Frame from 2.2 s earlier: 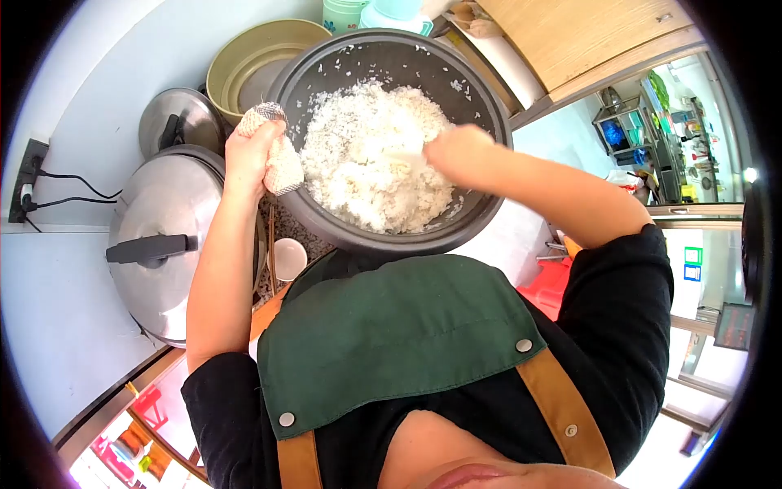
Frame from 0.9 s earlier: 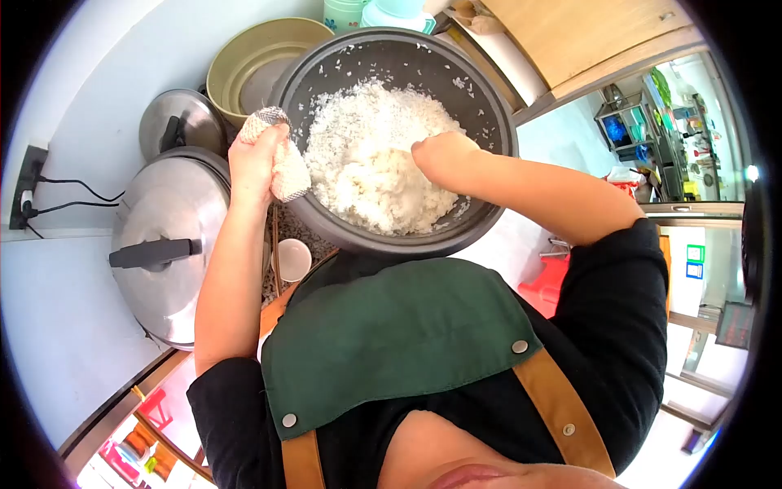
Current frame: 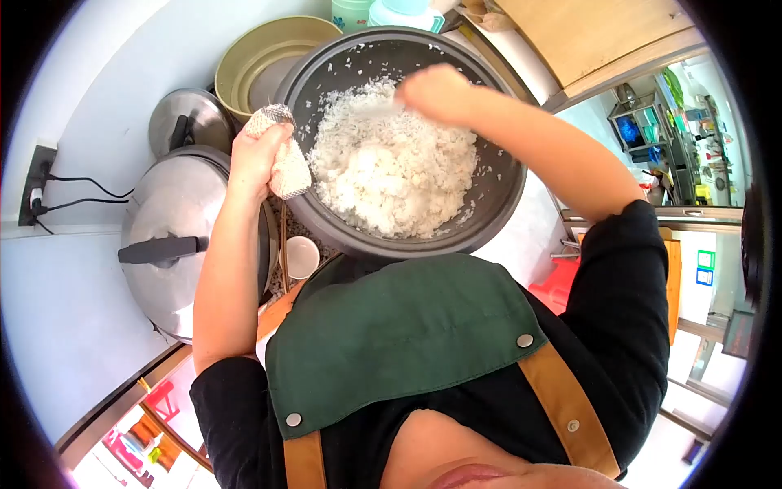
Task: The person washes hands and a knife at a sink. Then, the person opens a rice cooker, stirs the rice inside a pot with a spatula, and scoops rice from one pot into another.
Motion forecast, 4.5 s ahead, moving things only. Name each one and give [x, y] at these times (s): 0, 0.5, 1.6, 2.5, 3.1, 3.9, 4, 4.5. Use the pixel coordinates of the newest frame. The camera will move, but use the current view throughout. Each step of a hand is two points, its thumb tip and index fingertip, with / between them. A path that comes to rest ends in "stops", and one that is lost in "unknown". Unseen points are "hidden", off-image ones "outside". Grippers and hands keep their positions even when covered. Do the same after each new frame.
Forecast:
white rice paddle: [384, 106] [349, 118] [448, 68] [416, 108] [412, 116] [394, 126] [399, 111] [384, 94]
pink mesh cloth: [282, 152] [282, 145] [324, 222] [296, 188] [297, 183] [294, 181] stops
left hand: [287, 126]/[288, 120] [290, 122]/[291, 117] [311, 200]/[309, 192] [294, 157]/[291, 148] [293, 155]/[292, 141] stops
right hand: [420, 106]/[414, 105] [369, 118]/[371, 116] [484, 73]/[480, 71] [451, 121]/[450, 118] [447, 117]/[448, 119] [435, 122]/[435, 120] [430, 101]/[431, 101] [406, 88]/[409, 89]

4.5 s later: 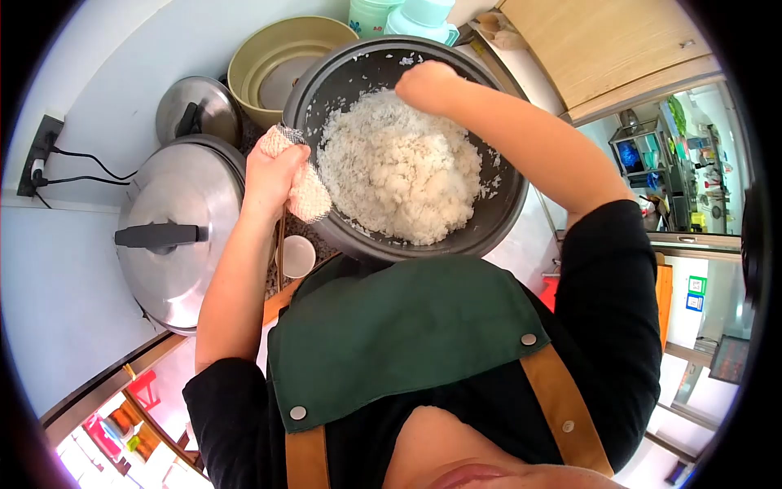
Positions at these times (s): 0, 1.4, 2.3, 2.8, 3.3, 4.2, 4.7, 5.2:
dark inner pot of rice: [403, 148] [381, 144] [382, 148] [384, 145] [387, 145] [389, 148] stops
white rice paddle: [397, 103] [422, 87] [406, 119] [394, 146] [410, 107] [394, 116] [379, 108] [467, 116]
pink mesh cloth: [301, 176] [322, 238] [326, 247] [328, 244] [329, 243] [324, 239] [325, 241] [270, 173]
left hand: [304, 150]/[306, 140] [308, 213]/[302, 198] [319, 219]/[308, 197] [318, 218]/[309, 199] [319, 218]/[311, 201] [314, 211]/[307, 190] [314, 213]/[309, 194] [263, 143]/[264, 145]
right hand: [420, 99]/[422, 100] [453, 96]/[455, 97] [441, 125]/[440, 125] [427, 166]/[427, 164] [444, 113]/[442, 113] [427, 110]/[427, 107] [418, 112]/[416, 106] [498, 127]/[497, 127]

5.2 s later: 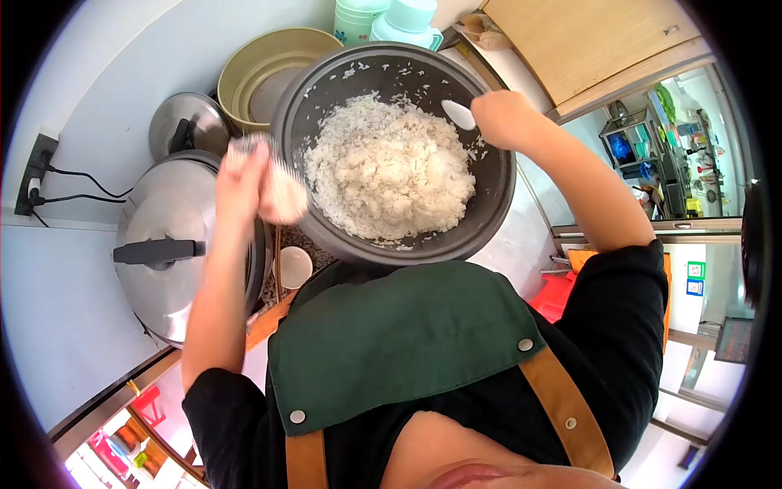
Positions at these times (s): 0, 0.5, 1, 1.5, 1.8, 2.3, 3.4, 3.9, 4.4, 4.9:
dark inner pot of rice: [392, 153] [397, 155] [397, 152] [398, 151] [397, 152] [398, 152] [395, 152] [411, 149] stops
white rice paddle: [463, 116] [443, 121] [425, 121] [424, 132] [420, 122] [419, 126] [410, 152] [476, 137] [472, 121] [449, 148]
pink mesh cloth: [271, 181] [314, 214] [318, 219] [318, 217] [320, 217] [320, 217] [315, 216] [362, 249] [351, 246] [345, 239]
left hand: [264, 151]/[265, 152] [311, 189]/[303, 181] [314, 194]/[306, 188] [314, 194]/[306, 187] [313, 197]/[305, 188] [313, 197]/[305, 188] [310, 190]/[303, 183] [358, 231]/[352, 222] [345, 226]/[338, 218] [338, 217]/[331, 209]
right hand: [494, 125]/[493, 126] [470, 133]/[470, 133] [459, 125]/[461, 126] [462, 138]/[459, 139] [447, 138]/[448, 138] [446, 146]/[445, 144] [450, 149]/[450, 148] [500, 155]/[496, 156] [502, 141]/[500, 138] [479, 161]/[477, 160]

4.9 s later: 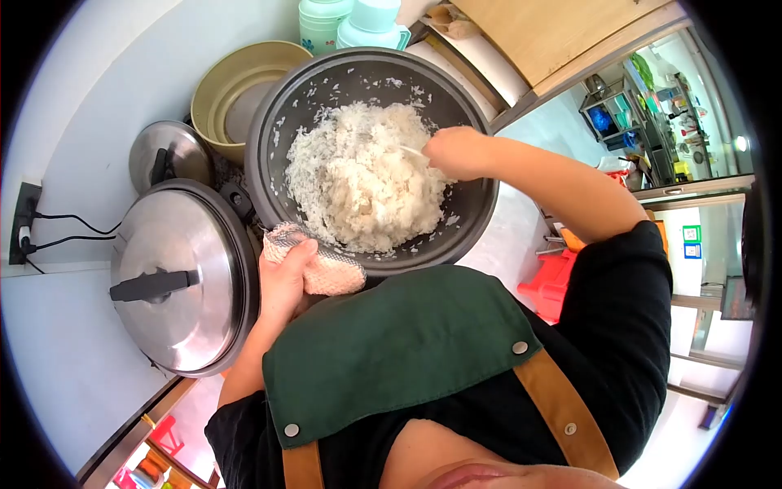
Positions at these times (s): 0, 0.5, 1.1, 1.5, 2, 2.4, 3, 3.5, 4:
white rice paddle: [417, 153] [408, 139] [407, 145] [402, 140] [418, 158] [411, 145] [434, 172] [429, 140] [439, 142]
pink mesh cloth: [319, 262] [316, 261] [311, 258] [310, 259] [313, 259] [310, 259] [307, 257] [302, 255] [300, 253]
left hand: [309, 241]/[303, 234] [306, 240]/[298, 229] [299, 238]/[294, 226] [300, 238]/[291, 229] [304, 240]/[295, 228] [302, 239]/[294, 226] [297, 235]/[288, 225] [292, 231]/[283, 221] [289, 231]/[282, 221]
right hand: [448, 162]/[446, 160] [440, 154]/[439, 153] [440, 155]/[440, 153] [432, 155]/[430, 154] [451, 174]/[448, 173] [440, 165]/[439, 161] [467, 184]/[465, 182] [461, 149]/[461, 146] [466, 152]/[465, 147]

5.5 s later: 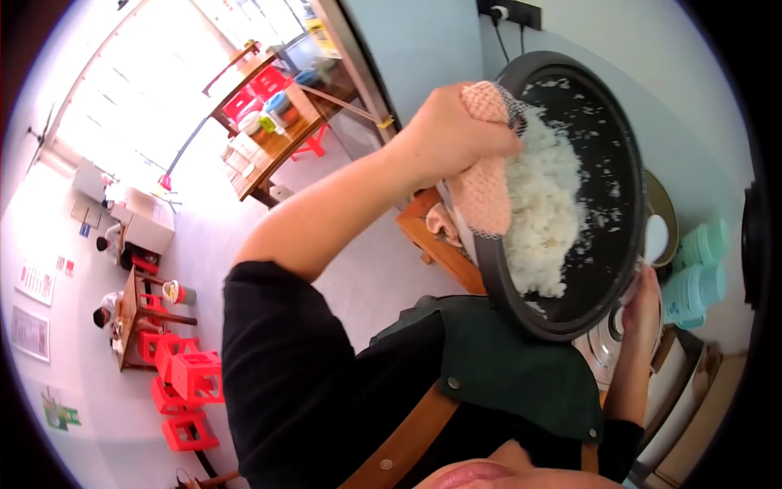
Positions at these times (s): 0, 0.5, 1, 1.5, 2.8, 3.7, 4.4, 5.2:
dark inner pot of rice: [560, 196] [381, 165] [416, 183] [409, 180] [376, 177] [468, 87] [461, 90] [453, 83]
white rice paddle: [653, 244] [535, 140] [546, 123] [682, 313] [490, 181] [490, 74] [451, 99] [498, 107]
pink mesh cloth: [485, 159] [304, 153] [312, 169] [309, 173] [316, 148] [423, 47] [420, 46] [424, 38]
large steel rice cooker lid with black handle: [466, 114] [466, 114] [540, 169] [632, 306] [602, 328] stops
left hand: [517, 147]/[508, 131] [319, 134]/[328, 121] [329, 145]/[333, 131] [324, 145]/[328, 134] [335, 124]/[337, 119] [434, 46]/[435, 33] [436, 47]/[435, 35] [437, 33]/[435, 30]
right hand: [645, 263]/[639, 259] [529, 162]/[539, 160] [555, 158]/[565, 149] [666, 335]/[684, 324] [517, 205]/[514, 189] [504, 94]/[502, 80] [469, 109]/[463, 93] [515, 122]/[509, 107]

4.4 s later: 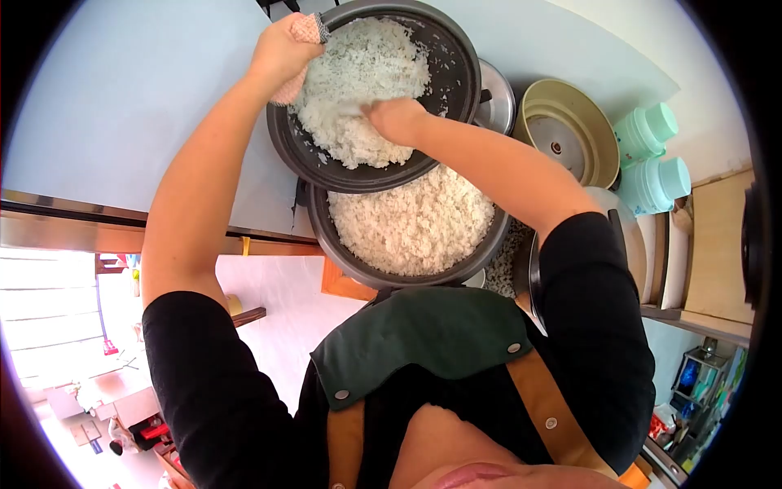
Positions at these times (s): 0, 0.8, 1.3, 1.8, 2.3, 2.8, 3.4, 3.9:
dark inner pot of rice: [374, 94] [380, 91] [420, 108] [433, 68] [432, 85] [447, 84] [442, 73] [402, 68]
white rice paddle: [354, 110] [410, 97] [416, 145] [455, 98] [443, 133] [406, 80] [417, 69] [412, 62]
pink mesh cloth: [298, 54] [317, 38] [378, 25] [379, 3] [379, 8] [380, 13] outside outside
left hand: [323, 47]/[314, 32] [337, 24]/[332, 20] [398, 25]/[391, 20] outside [393, 2]/outside outside outside [332, 2]/outside
right hand: [385, 114]/[365, 96] [440, 107]/[423, 92] [455, 153]/[427, 143] [477, 127]/[467, 109] [455, 138]/[447, 140] [445, 99]/[422, 81] [455, 102]/[437, 72] [439, 107]/[433, 73]

